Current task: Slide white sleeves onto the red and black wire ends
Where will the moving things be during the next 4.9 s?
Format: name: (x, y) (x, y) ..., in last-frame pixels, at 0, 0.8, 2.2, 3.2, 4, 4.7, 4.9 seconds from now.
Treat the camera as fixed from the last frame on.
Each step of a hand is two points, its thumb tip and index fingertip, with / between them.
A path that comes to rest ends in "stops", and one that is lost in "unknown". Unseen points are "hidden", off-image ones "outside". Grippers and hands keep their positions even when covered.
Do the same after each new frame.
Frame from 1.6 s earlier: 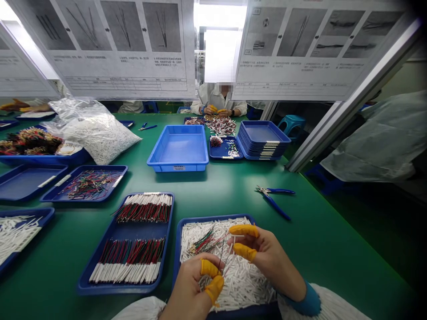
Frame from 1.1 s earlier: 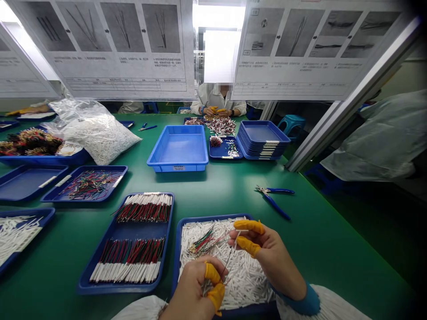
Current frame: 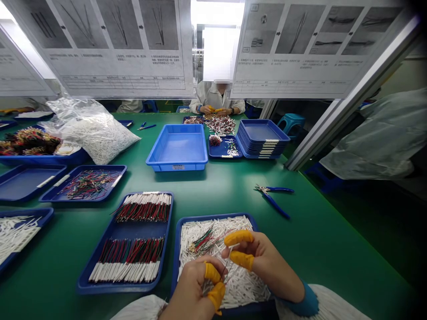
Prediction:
small bunch of red and black wires: (223, 269) (221, 262) (220, 263) (226, 274) (220, 283) (154, 271) (123, 274)
few short white sleeves: (229, 253) (222, 263) (220, 266) (225, 277) (184, 275) (152, 273) hidden
left hand: (220, 287)/(225, 292) (222, 273)/(225, 275) (224, 276)/(223, 286) (230, 285)/(234, 294) (225, 290)/(226, 300) (148, 285)/(158, 273) (117, 288)/(127, 276)
right hand: (227, 256)/(225, 246) (223, 262)/(221, 258) (220, 266)/(224, 265) (228, 265)/(232, 273) (233, 258)/(241, 278) (237, 262)/(232, 267) (239, 265)/(231, 270)

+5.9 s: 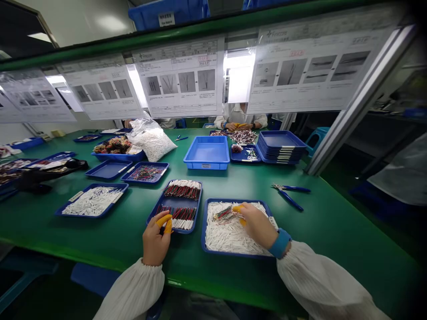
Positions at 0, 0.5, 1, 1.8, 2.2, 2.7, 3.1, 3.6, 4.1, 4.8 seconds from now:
small bunch of red and black wires: hidden hidden (230, 208) (228, 207) (234, 209) (235, 211) (238, 215) (239, 219) (228, 214) (231, 216)
left hand: (170, 221)/(173, 216) (175, 225)/(180, 219) (203, 222)/(209, 215) (229, 213)/(232, 218) (236, 220)/(235, 229) (235, 223)/(230, 236) (236, 227)/(233, 241) (237, 232)/(230, 240) (228, 217)/(226, 227) (234, 223)/(233, 231)
right hand: (243, 217)/(232, 214) (238, 214)/(238, 211) (242, 208)/(239, 217) (228, 206)/(227, 207) (237, 202)/(238, 205) (242, 199)/(242, 204) (240, 201)/(240, 205) (238, 205)/(240, 210) (241, 219)/(241, 220) (236, 206)/(234, 206)

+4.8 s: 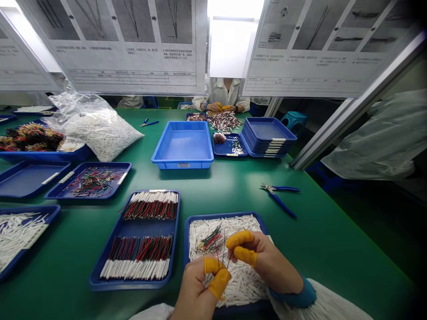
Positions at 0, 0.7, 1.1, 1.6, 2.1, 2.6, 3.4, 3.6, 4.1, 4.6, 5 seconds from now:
small bunch of red and black wires: (223, 259) (227, 264) (216, 252) (218, 251) (222, 254) (228, 265) (233, 269) (229, 266) (225, 262) (225, 262) (232, 272)
few short white sleeves: hidden hidden hidden (231, 254) (240, 236) (247, 232) (245, 239) (245, 239) (246, 237) (241, 241) (244, 239)
left hand: (229, 274)/(228, 287) (239, 291)/(230, 301) (224, 267)/(221, 280) (226, 266)/(225, 278) (228, 269)/(225, 277) (233, 278)/(229, 296) (236, 285)/(228, 303) (233, 278)/(226, 298) (229, 274)/(223, 291) (229, 273)/(228, 286) (232, 291)/(225, 304)
right hand: (232, 253)/(229, 249) (234, 258)/(244, 267) (235, 260)/(237, 258) (236, 256)/(234, 258) (235, 241)/(233, 234) (248, 229)/(247, 221) (242, 243)/(238, 235) (244, 237)/(238, 233) (247, 230)/(240, 228) (243, 236)/(235, 229) (246, 233)/(242, 228)

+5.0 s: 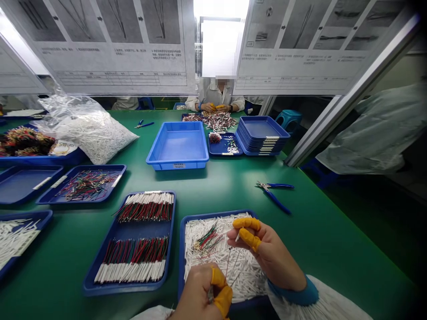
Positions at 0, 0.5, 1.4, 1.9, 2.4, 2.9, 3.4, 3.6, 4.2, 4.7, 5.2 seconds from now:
small bunch of red and black wires: (227, 269) (228, 270) (225, 268) (223, 261) (226, 265) (225, 265) (223, 264) (222, 265) (227, 265) (222, 278) (191, 279)
few short white sleeves: (238, 236) (238, 237) (224, 271) (222, 265) (225, 268) (225, 270) (222, 268) (222, 269) (221, 277) hidden hidden
left hand: (227, 289)/(220, 302) (225, 293)/(220, 302) (229, 278)/(223, 300) (228, 274)/(227, 291) (226, 274)/(229, 285) (227, 278)/(227, 294) (224, 273)/(220, 290) (225, 274)/(221, 294) (225, 282)/(229, 271) (220, 281)/(225, 300) (190, 286)/(199, 282)
right hand: (239, 230)/(236, 225) (239, 233)/(231, 227) (234, 247)/(225, 229) (222, 262)/(218, 264) (223, 258)/(225, 260) (223, 264)/(224, 264) (224, 262)/(230, 272) (223, 265)/(230, 278) (225, 256)/(235, 272) (230, 248)/(238, 267) (232, 256)/(232, 265)

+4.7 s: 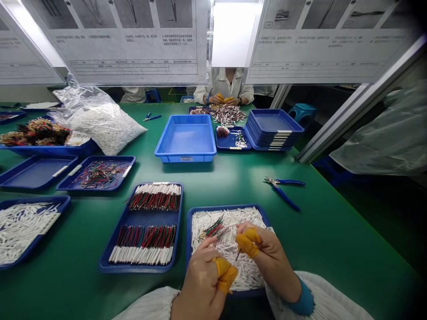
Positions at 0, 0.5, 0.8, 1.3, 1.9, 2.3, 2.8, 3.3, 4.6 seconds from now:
small bunch of red and black wires: (228, 267) (197, 265) (144, 256) hidden hidden hidden hidden hidden hidden
small bunch of red and black wires: hidden hidden hidden hidden hidden (214, 235) (206, 231) (208, 241) (221, 251)
left hand: (225, 269)/(231, 287) (196, 272)/(205, 269) (137, 269)/(148, 258) (139, 269)/(144, 257) (201, 254)/(210, 253) (201, 249)/(210, 246) (198, 242)/(196, 238) (204, 248)/(205, 251) (222, 264)/(216, 275)
right hand: (237, 239)/(244, 257) (238, 246)/(238, 255) (236, 249)/(233, 255) (227, 249)/(222, 249) (234, 245)/(229, 259) (233, 237)/(224, 236) (224, 234)/(224, 242) (219, 241)/(216, 230) (235, 233)/(236, 243)

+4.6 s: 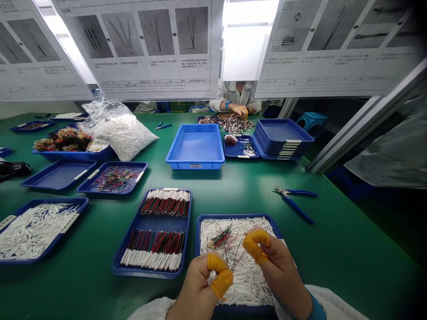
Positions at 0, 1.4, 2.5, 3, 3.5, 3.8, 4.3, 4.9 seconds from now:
small bunch of red and black wires: (232, 260) (241, 275) (230, 260) (230, 257) (235, 261) (235, 261) (233, 261) (235, 264)
few short white sleeves: hidden hidden (236, 253) (245, 240) (251, 237) (250, 238) (244, 247) (252, 239)
left hand: (233, 274)/(226, 284) (235, 282)/(234, 303) (235, 276)/(241, 271) (232, 273)/(236, 269) (233, 276)/(237, 279) (234, 279)/(238, 281) (233, 278)/(238, 281) (236, 282)/(239, 288)
right hand: (246, 241)/(247, 252) (251, 236)/(251, 237) (237, 254)/(235, 253) (243, 242)/(241, 233) (251, 236)/(251, 231) (251, 239)/(250, 233) (245, 249)/(243, 238) (254, 235)/(256, 229)

